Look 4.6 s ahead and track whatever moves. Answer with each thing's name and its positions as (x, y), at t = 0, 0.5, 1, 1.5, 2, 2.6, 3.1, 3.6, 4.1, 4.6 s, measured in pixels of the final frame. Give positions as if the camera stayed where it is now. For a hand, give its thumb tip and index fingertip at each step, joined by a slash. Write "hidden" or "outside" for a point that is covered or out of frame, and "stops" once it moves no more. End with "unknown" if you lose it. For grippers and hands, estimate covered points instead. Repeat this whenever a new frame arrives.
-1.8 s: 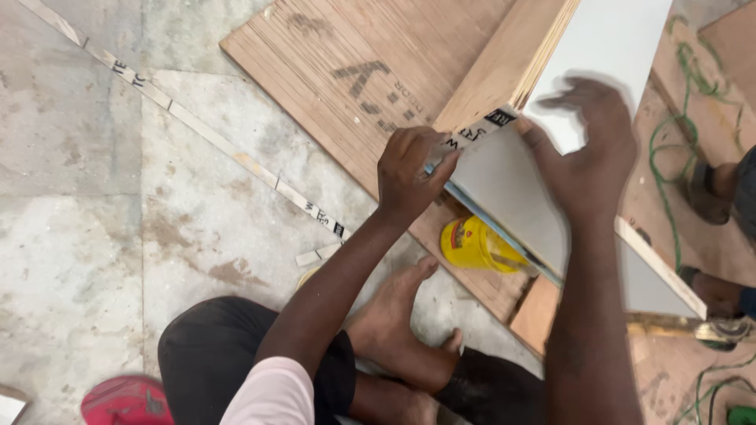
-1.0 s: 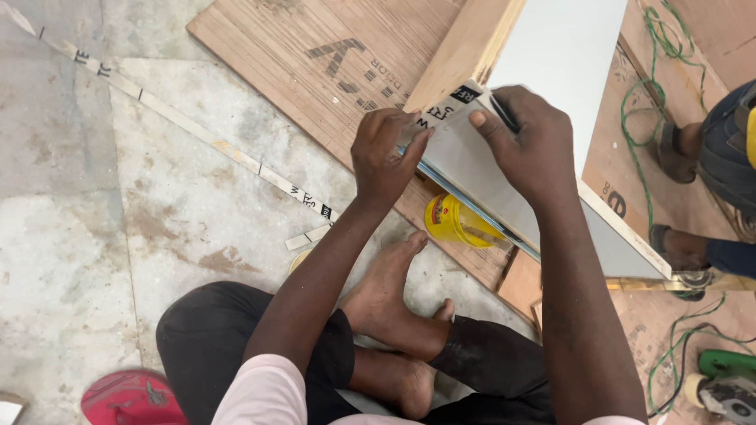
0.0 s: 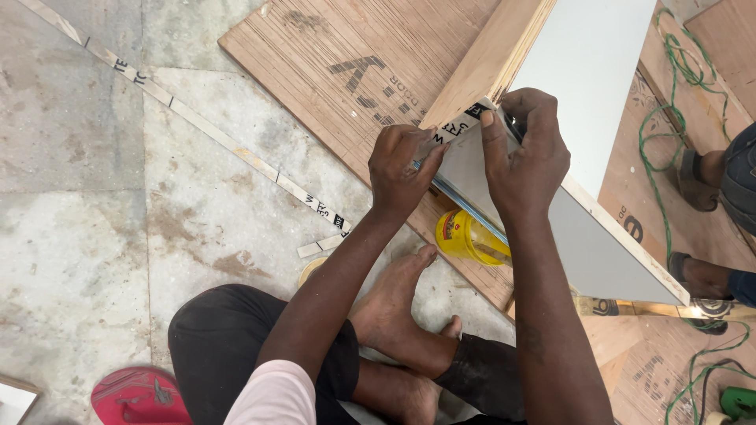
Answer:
left hand: (440, 147)/(431, 132) (439, 148)/(430, 132) (439, 148)/(431, 132) (437, 159)/(425, 132) (401, 160)/(400, 152) (401, 158)/(398, 155) (400, 158)/(398, 156) (400, 157)/(398, 154) (401, 159)/(400, 156) (412, 162)/(409, 150)
right hand: (488, 109)/(512, 100) (479, 111)/(510, 101) (480, 110)/(508, 99) (491, 110)/(513, 98) (491, 105)/(512, 100) (489, 107)/(509, 97) (488, 104)/(510, 97) (455, 124)/(515, 87) (447, 134)/(525, 77) (450, 133)/(507, 107)

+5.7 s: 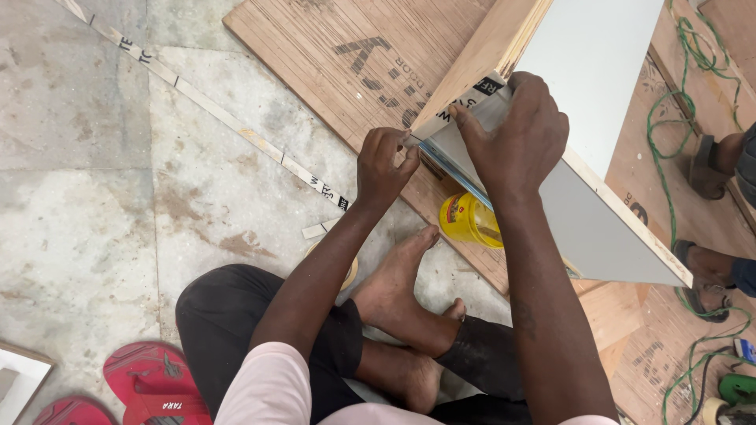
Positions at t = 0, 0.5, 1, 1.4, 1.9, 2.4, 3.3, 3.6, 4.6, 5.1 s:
left hand: (412, 147)/(405, 137) (414, 140)/(407, 136) (447, 127)/(431, 110) (411, 141)/(412, 123) (418, 140)/(413, 126) (447, 128)/(473, 47) (474, 99)/(521, 39) (479, 99)/(516, 62) (479, 99)/(521, 62) (503, 79)/(512, 64)

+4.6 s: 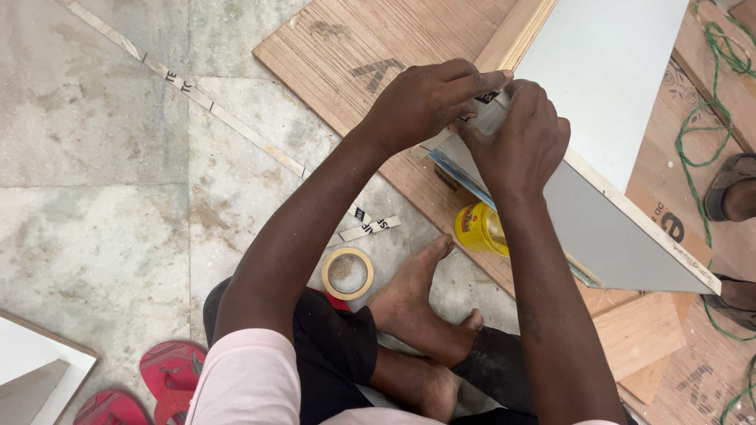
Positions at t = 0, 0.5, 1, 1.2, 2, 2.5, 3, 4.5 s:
left hand: (475, 111)/(507, 74) (494, 90)/(501, 77) (497, 92)/(497, 80) (492, 91)/(512, 73) (499, 103)/(511, 75) (470, 123)/(478, 86) (467, 118)/(468, 94) (439, 143)/(431, 127)
right hand: (457, 128)/(508, 94) (455, 128)/(508, 94) (455, 127)/(507, 94) (455, 129)/(510, 96) (460, 128)/(515, 95) (464, 129)/(511, 98) (462, 107)/(512, 104) (480, 88)/(480, 76)

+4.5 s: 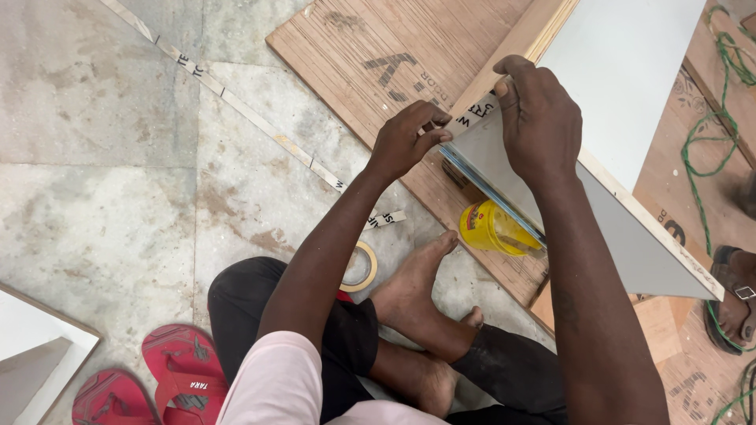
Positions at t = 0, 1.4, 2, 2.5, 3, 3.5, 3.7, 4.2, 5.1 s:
left hand: (452, 136)/(444, 119) (451, 141)/(436, 132) (450, 142)/(436, 132) (435, 149)/(425, 141) (421, 154)/(419, 147) (422, 154)/(420, 150) (426, 155)/(420, 151) (428, 154)/(422, 145) (458, 129)/(446, 119)

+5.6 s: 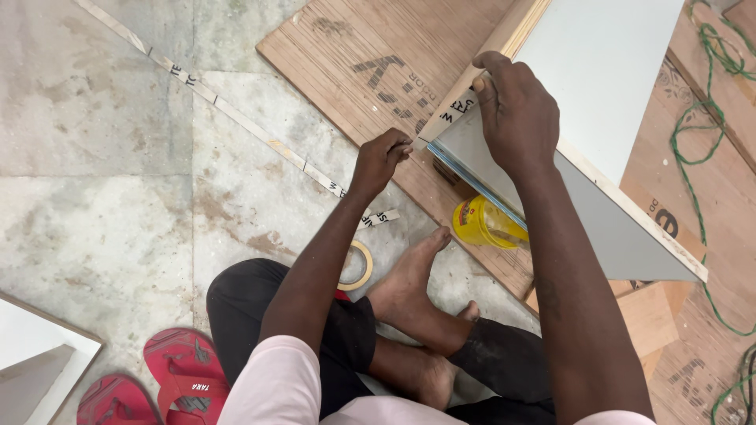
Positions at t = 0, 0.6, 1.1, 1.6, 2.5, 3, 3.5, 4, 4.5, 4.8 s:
short white edge-banding strip with black print: (456, 109) (462, 109) (466, 119) (465, 115) (469, 115) (469, 115) (466, 111) (471, 113) stops
left hand: (407, 147)/(407, 142) (414, 148)/(414, 139) (431, 147)/(433, 127) (431, 147)/(431, 128) (433, 145)/(435, 127) (432, 145)/(433, 127) (421, 152)/(423, 151) stops
right hand: (478, 78)/(479, 62) (457, 117)/(538, 36) (443, 138)/(500, 89) (458, 123)/(523, 69) (473, 109)/(550, 54) (463, 109)/(530, 63) (481, 101)/(504, 79) (484, 100)/(512, 80) (456, 119)/(532, 61) (471, 110)/(527, 72)

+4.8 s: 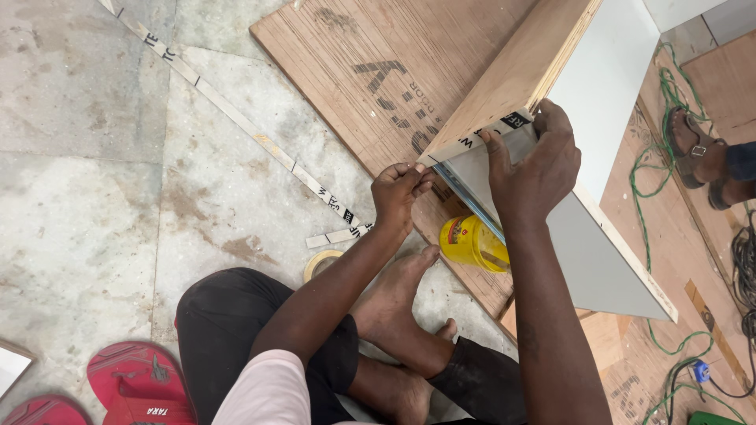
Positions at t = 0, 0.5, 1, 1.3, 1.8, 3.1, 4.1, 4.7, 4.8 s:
short white edge-banding strip with black print: (480, 136) (481, 134) (478, 134) (476, 132) (477, 136) (483, 129) (501, 124) (486, 124) (492, 129)
left hand: (419, 166)/(418, 167) (419, 164)/(419, 165) (418, 164)/(419, 165) (418, 165)/(416, 163) (439, 162)/(418, 148) (452, 139)/(445, 133) (480, 131)/(475, 127) (428, 146)/(425, 142) (412, 153)/(405, 152)
right hand: (480, 135)/(547, 107) (451, 157)/(530, 122) (470, 143)/(557, 109) (476, 143)/(559, 100) (455, 156)/(548, 107) (494, 126)/(552, 81) (501, 125)/(556, 87) (500, 122)/(559, 83) (498, 122)/(552, 87)

